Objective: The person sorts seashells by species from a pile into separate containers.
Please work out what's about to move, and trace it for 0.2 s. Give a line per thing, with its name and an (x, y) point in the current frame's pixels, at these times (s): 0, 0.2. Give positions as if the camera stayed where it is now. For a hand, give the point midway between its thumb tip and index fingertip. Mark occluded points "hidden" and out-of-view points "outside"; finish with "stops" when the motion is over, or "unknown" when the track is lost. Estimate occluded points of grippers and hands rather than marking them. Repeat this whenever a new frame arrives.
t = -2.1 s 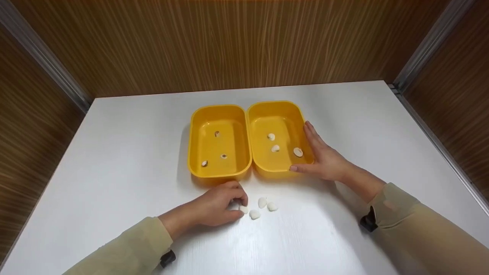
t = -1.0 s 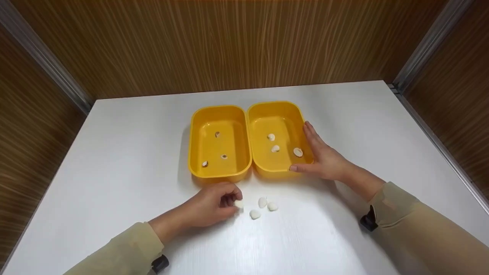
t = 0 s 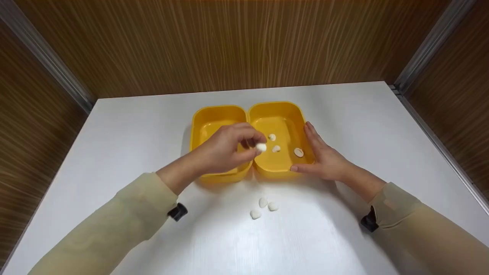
white clam shell: (261, 147) (268, 133)
left hand: (267, 148) (272, 136)

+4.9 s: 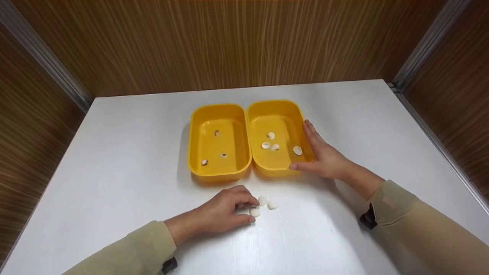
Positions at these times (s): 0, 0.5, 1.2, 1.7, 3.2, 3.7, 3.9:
white clam shell: (255, 212) (255, 212) (255, 212) (254, 212) (265, 168) (274, 127) (277, 120)
left hand: (261, 211) (261, 212) (260, 212) (260, 212) (270, 169) (279, 128) (282, 121)

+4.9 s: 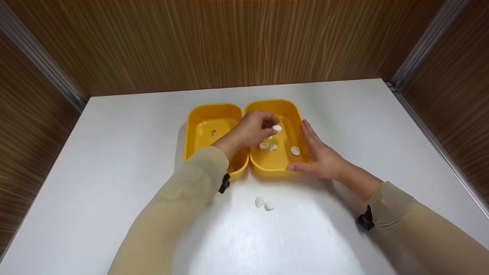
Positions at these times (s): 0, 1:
white clam shell: (277, 128) (286, 145)

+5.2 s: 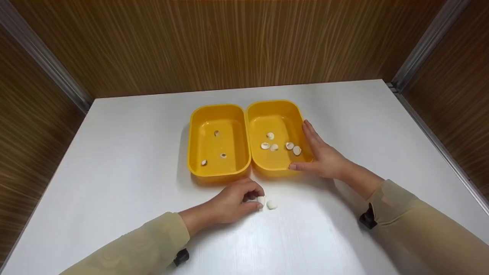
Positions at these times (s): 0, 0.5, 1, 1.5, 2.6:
white clam shell: (261, 200) (262, 196) (268, 177) (269, 143) (268, 122)
left hand: (266, 201) (269, 196) (274, 178) (275, 144) (274, 121)

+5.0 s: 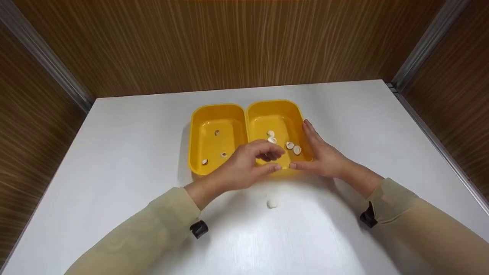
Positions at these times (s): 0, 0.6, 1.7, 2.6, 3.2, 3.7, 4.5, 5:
white clam shell: (272, 203) (272, 203) (272, 203) (272, 203) (272, 203) (272, 204) (276, 190) (275, 152)
left hand: (287, 160) (282, 194) (277, 202) (277, 203) (276, 204) (276, 203) (282, 190) (280, 152)

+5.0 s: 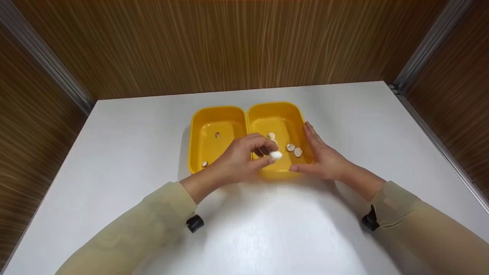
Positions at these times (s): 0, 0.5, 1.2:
white clam shell: (276, 155) (270, 126) (263, 121)
left hand: (280, 155) (275, 125) (268, 119)

